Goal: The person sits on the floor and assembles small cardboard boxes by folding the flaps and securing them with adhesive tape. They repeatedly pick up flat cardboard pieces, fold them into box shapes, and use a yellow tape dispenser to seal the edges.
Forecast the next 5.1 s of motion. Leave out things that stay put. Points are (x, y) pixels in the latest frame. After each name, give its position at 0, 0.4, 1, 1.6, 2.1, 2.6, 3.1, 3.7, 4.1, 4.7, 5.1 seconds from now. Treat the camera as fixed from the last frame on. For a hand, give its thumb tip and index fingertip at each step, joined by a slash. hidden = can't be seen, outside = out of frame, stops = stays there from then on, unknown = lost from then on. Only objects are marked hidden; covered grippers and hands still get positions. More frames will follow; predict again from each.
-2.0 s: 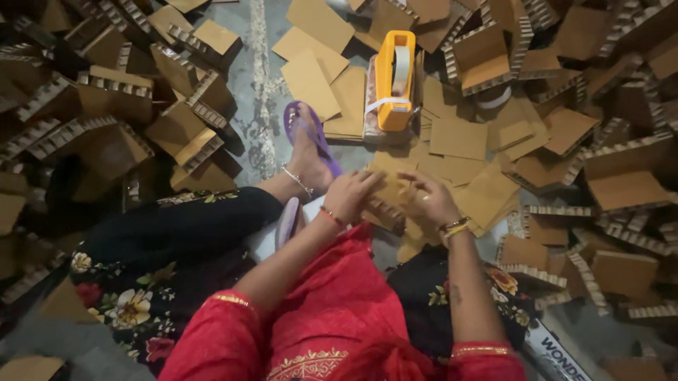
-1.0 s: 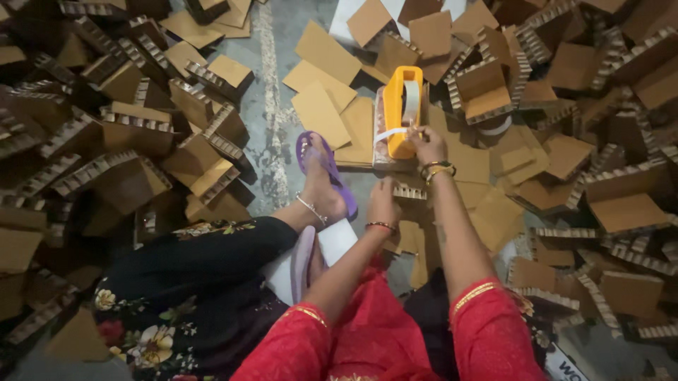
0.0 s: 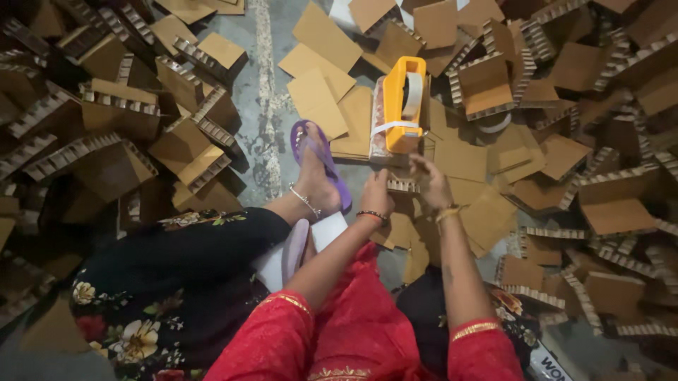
folded honeycomb cardboard piece with taped cover: (399, 198) (401, 206) (400, 211) (124, 167) stops
folded honeycomb cardboard piece: (527, 282) (527, 282) (527, 282) (527, 282) (537, 254) (521, 217) (514, 211) (530, 217) stops
flat tan cardboard sheet: hidden hidden hidden (397, 204) (397, 204) (397, 202) (384, 203) (420, 225) (419, 224) (418, 224) (397, 209)
thin stack of tan cardboard sheets: hidden hidden hidden hidden hidden hidden (378, 205) (420, 229) (421, 228) (422, 227) (440, 230)
left hand: (386, 193)/(389, 177) (379, 203)/(387, 187) (369, 203)/(372, 187) (199, 156)/(216, 147) (425, 226)/(398, 180) (410, 216)/(393, 176) (350, 201)/(393, 196) (407, 251)/(423, 203) (412, 248)/(421, 201) (414, 245)/(421, 201) (386, 214)/(412, 188)
right hand: (408, 170)/(410, 158) (403, 182)/(407, 179) (417, 196)/(415, 192) (551, 292)/(565, 290) (537, 255)/(559, 250) (514, 217)/(550, 207) (519, 214)/(550, 209) (435, 219)/(450, 179) (430, 221)/(448, 183) (432, 219)/(448, 182) (460, 219)/(465, 183)

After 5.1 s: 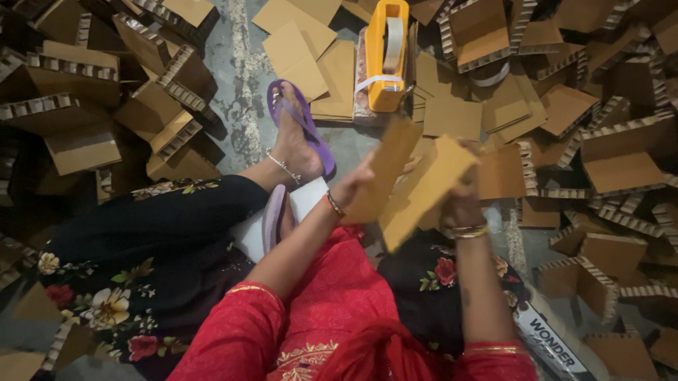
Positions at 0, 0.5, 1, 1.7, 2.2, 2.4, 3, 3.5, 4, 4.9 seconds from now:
folded honeycomb cardboard piece: (500, 171) (500, 171) (500, 171) (500, 171) (494, 167) (441, 175) (387, 179) (392, 174) (397, 185) (374, 187)
folded honeycomb cardboard piece: hidden hidden hidden hidden hidden (419, 139) (521, 126) stops
flat tan cardboard sheet: (381, 171) (383, 177) (411, 196) (386, 176) (380, 172) (380, 172) (377, 152) stops
thin stack of tan cardboard sheets: (428, 193) (476, 214) (460, 214) (387, 179) hidden hidden hidden hidden hidden hidden
flat tan cardboard sheet: hidden hidden hidden hidden hidden hidden (482, 178) (482, 178) (478, 175) (454, 157)
left hand: (371, 177)/(400, 149) (356, 156)/(393, 156) (400, 183)/(407, 177) (385, 181)/(376, 162) (369, 170)/(362, 157) (371, 165)/(363, 149) (371, 143)/(372, 132) (377, 175)/(375, 161) (370, 185)/(375, 170) (367, 185)/(376, 170)
right hand: (449, 180)/(456, 142) (531, 216)/(505, 155) (490, 205)/(477, 153) (404, 184)/(412, 170) (503, 176)/(521, 163) (453, 175)/(463, 159) (409, 179)/(409, 162) (394, 181)/(394, 169) (456, 180)/(488, 167) (453, 174)/(454, 171)

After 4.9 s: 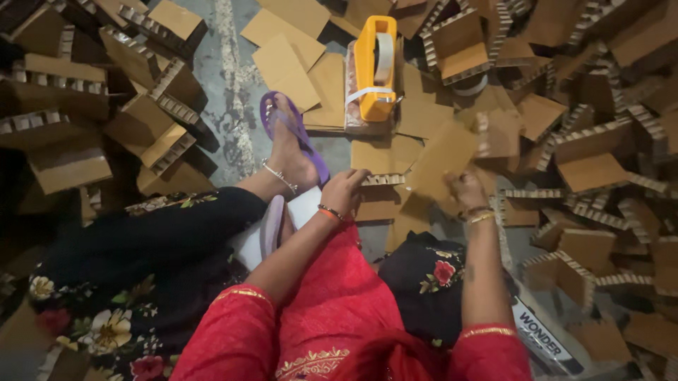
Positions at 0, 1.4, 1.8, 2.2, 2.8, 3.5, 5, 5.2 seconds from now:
folded honeycomb cardboard piece: (379, 194) (375, 174) (372, 168) (369, 158) (371, 148) (373, 156) (370, 171) (369, 173)
flat tan cardboard sheet: (442, 161) (376, 147) (373, 141) hidden hidden hidden hidden hidden
left hand: (360, 191)/(369, 176) (366, 157)/(372, 148) (360, 150)/(361, 150) (356, 142)/(357, 144) (364, 140)/(364, 142) (366, 142)/(367, 144) (370, 173)/(373, 146) (360, 157)/(362, 152)
right hand: (441, 177)/(441, 175) (368, 170)/(377, 159) (361, 164)/(376, 149) (392, 108)/(399, 97) (379, 157)/(380, 163) (377, 121)/(382, 124) (385, 164)/(382, 145) (383, 163)/(381, 148)

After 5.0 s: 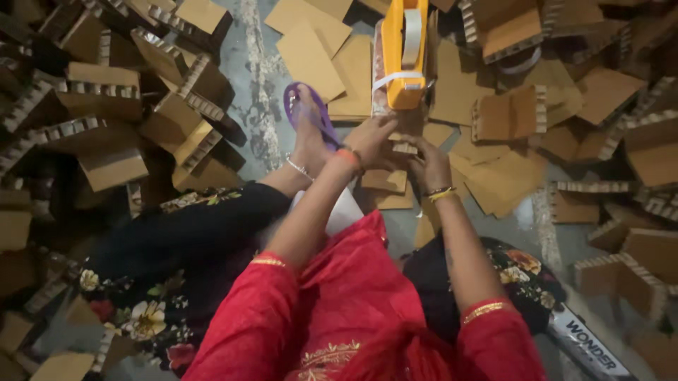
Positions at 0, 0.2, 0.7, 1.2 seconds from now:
left hand: (393, 165)/(397, 137) (384, 148)/(386, 143) (385, 141)/(387, 141) (386, 140)/(387, 142)
right hand: (409, 156)/(405, 137) (407, 155)/(406, 139) (424, 84)/(420, 97) (401, 156)/(414, 147)

